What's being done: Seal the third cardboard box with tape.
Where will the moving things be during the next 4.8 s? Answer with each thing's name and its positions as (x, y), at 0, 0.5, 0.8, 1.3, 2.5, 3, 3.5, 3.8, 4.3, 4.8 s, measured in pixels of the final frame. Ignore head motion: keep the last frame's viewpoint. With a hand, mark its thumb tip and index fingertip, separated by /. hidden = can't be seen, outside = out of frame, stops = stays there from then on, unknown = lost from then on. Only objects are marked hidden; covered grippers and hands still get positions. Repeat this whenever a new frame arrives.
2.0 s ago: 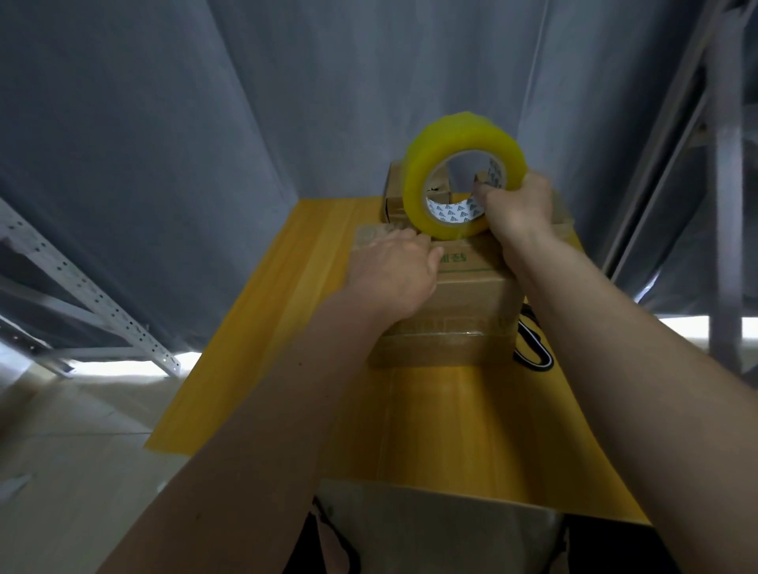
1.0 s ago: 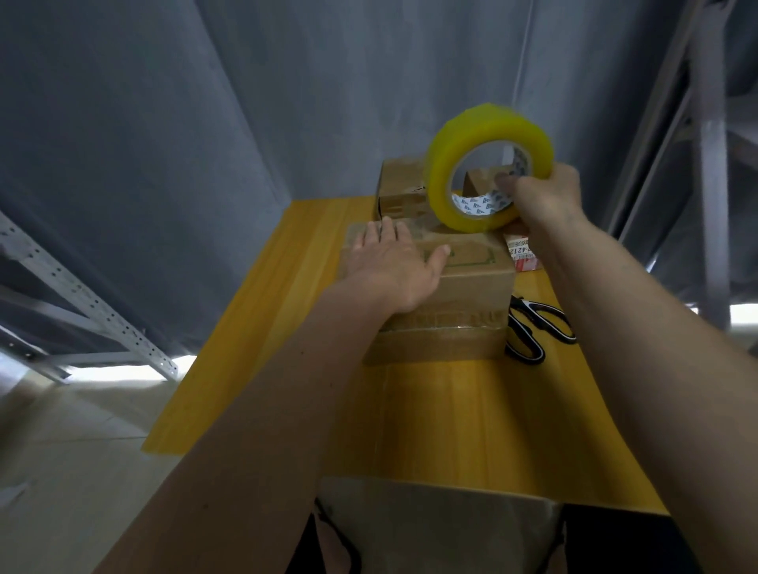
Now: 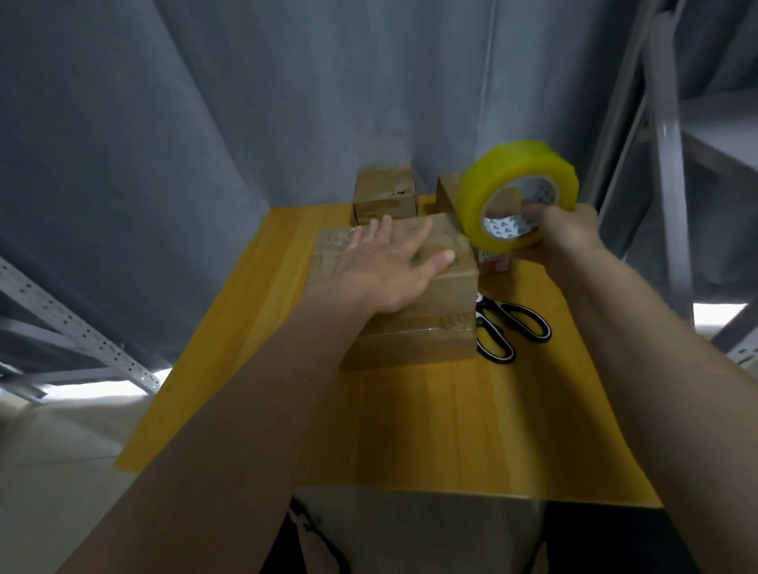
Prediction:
yellow packing tape roll: (518, 198) (516, 201) (514, 199) (511, 196) (358, 166) (425, 146) (419, 151) (427, 150) (438, 155) (442, 158)
brown cardboard box with shipping label: (397, 293) (396, 291) (398, 292) (397, 294) (418, 299) (422, 296) (426, 296) (430, 294) stops
left hand: (449, 251)/(425, 219) (504, 270)/(453, 209) (490, 299)/(450, 208) (478, 294)/(448, 196) (394, 292)/(353, 221) (391, 296)/(347, 212) (355, 199)/(353, 214) (356, 223)/(349, 205) (355, 226)/(351, 207) (376, 222)/(369, 214)
right hand: (521, 207)/(535, 206) (519, 209)/(534, 209) (492, 225)/(507, 222) (498, 221)/(510, 217) (383, 157)/(400, 147) (444, 135)/(462, 134) (439, 141)/(454, 135) (447, 132)/(464, 130) (459, 128)/(478, 119) (449, 161)/(473, 132)

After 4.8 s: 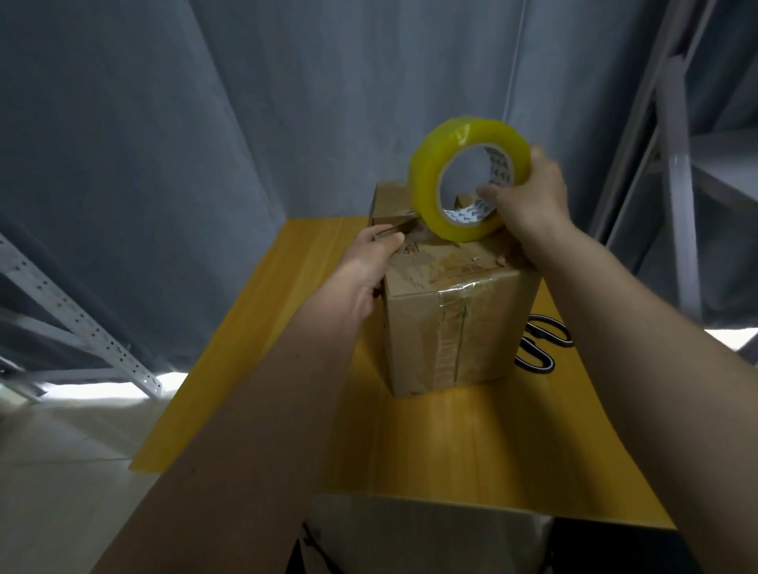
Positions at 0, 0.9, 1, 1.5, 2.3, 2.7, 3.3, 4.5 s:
yellow packing tape roll: (470, 180) (463, 185) (454, 185) (455, 184) (452, 186) (503, 172) (491, 177) (558, 220)
brown cardboard box with shipping label: (456, 311) (451, 313) (449, 310) (444, 307) stops
left hand: (403, 237)/(396, 229) (501, 278)/(416, 233) (497, 294)/(419, 240) (482, 304)/(405, 234) (479, 303)/(418, 234) (475, 301)/(409, 223) (504, 309)/(442, 229) (499, 302)/(446, 223)
right hand: (477, 183)/(501, 158) (475, 190)/(487, 185) (464, 195)/(475, 189) (463, 212)/(463, 205) (460, 195)/(467, 201) (512, 172)/(514, 179) (499, 187)/(496, 191) (547, 234)/(548, 235)

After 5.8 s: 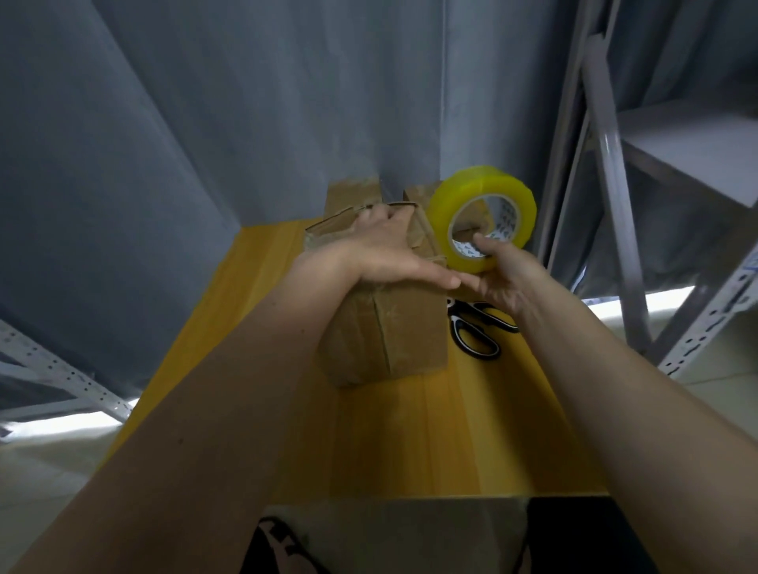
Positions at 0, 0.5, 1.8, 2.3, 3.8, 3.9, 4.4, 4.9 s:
yellow packing tape roll: (481, 220) (484, 225) (303, 218) (308, 218) (351, 208) (343, 210) (380, 200) (398, 199)
brown cardboard box with shipping label: (381, 298) (380, 299) (360, 328) (370, 325) (348, 325) stops
left hand: (457, 281)/(411, 205) (458, 291)/(417, 202) (330, 324)/(315, 271) (336, 329)/(314, 269) (335, 335)/(322, 237) (329, 335)/(316, 238) (329, 336)/(304, 224) (325, 335)/(304, 225)
right hand: (466, 240)/(464, 240) (452, 247)/(454, 249) (322, 223)/(326, 231) (315, 233)/(358, 232) (363, 217)/(385, 228) (351, 217)/(382, 225) (392, 210)/(392, 212) (405, 193)/(425, 184)

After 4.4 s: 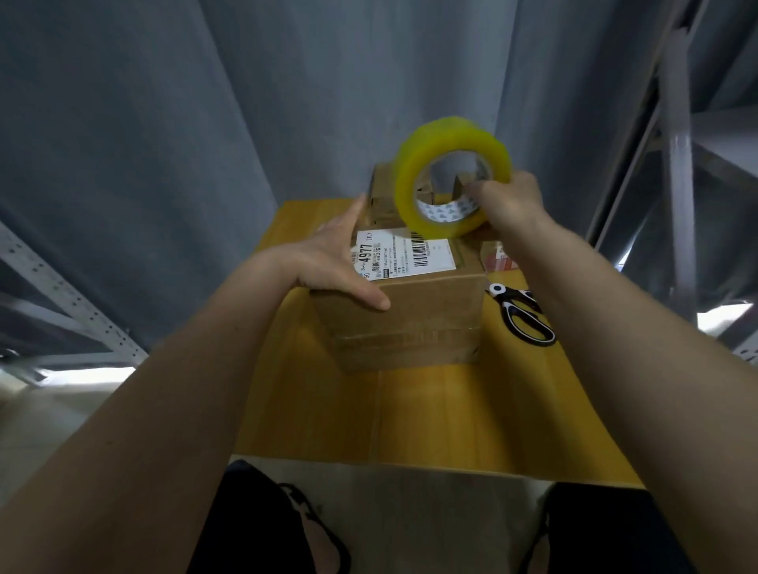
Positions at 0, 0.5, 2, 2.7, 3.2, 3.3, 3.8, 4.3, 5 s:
yellow packing tape roll: (452, 178) (467, 179) (507, 181) (513, 235) (516, 235) (516, 235) (523, 133) (390, 158) (496, 145)
brown cardboard box with shipping label: (400, 298) (402, 298) (407, 295) (406, 293) (406, 293) (406, 293) (440, 258) (439, 291) (445, 286)
left hand: (392, 306)/(370, 197) (388, 305)/(369, 198) (440, 300)/(401, 193) (442, 299)/(428, 217) (482, 296)/(460, 206) (483, 295)/(462, 206) (502, 241)/(455, 143) (440, 266)/(378, 205) (429, 277)/(379, 187)
right hand: (463, 188)/(464, 191) (477, 173)/(494, 167) (518, 175)/(519, 186) (512, 244)/(521, 253) (520, 247)/(524, 252) (515, 249)/(520, 251) (499, 174)/(502, 183) (419, 167)/(435, 162) (519, 132)/(530, 135)

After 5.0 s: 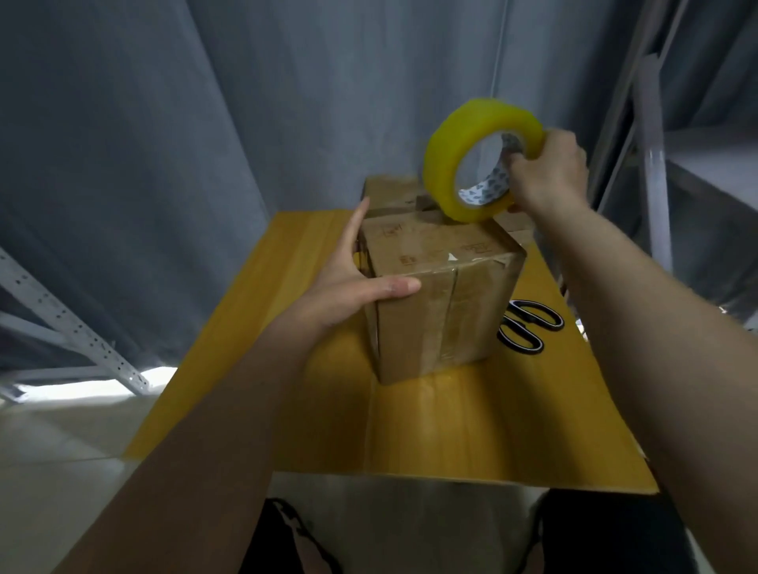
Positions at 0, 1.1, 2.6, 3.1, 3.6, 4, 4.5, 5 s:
yellow packing tape roll: (483, 161) (491, 164) (440, 171) (438, 168) (387, 150) (386, 148) (387, 147) (427, 155)
left hand: (421, 287)/(372, 200) (475, 286)/(430, 197) (429, 151)/(413, 158) (429, 165)/(412, 173) (365, 144)/(368, 177) (363, 145)/(369, 183) (365, 140)/(373, 176) (405, 116)/(376, 156)
right hand: (504, 149)/(514, 152) (516, 158)/(525, 142) (462, 181)/(460, 185) (474, 207)/(459, 205) (469, 192)/(456, 190) (430, 219)/(439, 222) (477, 182)/(472, 177) (433, 185)/(439, 172)

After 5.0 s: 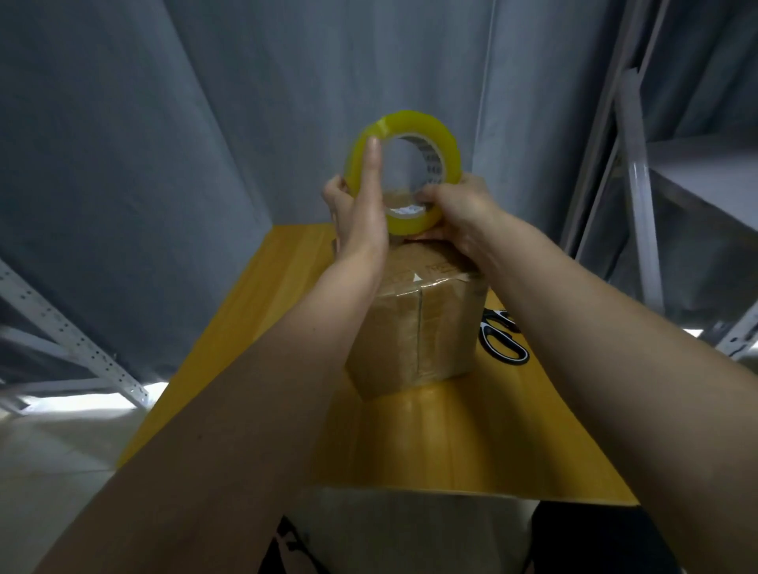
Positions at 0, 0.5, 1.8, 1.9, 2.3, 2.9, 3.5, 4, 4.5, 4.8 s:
yellow packing tape roll: (404, 173) (453, 167) (531, 235) (521, 246) (514, 252) (510, 255) (432, 169) (365, 222) (428, 206) (437, 205)
brown cardboard box with shipping label: (413, 312) (420, 314) (416, 312) (417, 313) (413, 312) (416, 318) (412, 294) (414, 327) (415, 320) (417, 319)
left hand: (376, 138)/(357, 173) (378, 143)/(386, 169) (441, 192)/(420, 213) (463, 212)/(428, 207) (510, 275)/(453, 219) (487, 303)/(464, 220) (423, 282)/(356, 190) (385, 330)/(344, 261) (380, 329)/(340, 248) (376, 334)/(342, 251)
right hand: (412, 200)/(416, 188) (463, 175)/(469, 178) (526, 243)/(540, 247) (516, 251)/(526, 258) (507, 257)/(510, 264) (490, 275)/(498, 277) (442, 185)/(445, 176) (379, 228)/(400, 213) (446, 200)/(456, 197) (453, 194)/(461, 203)

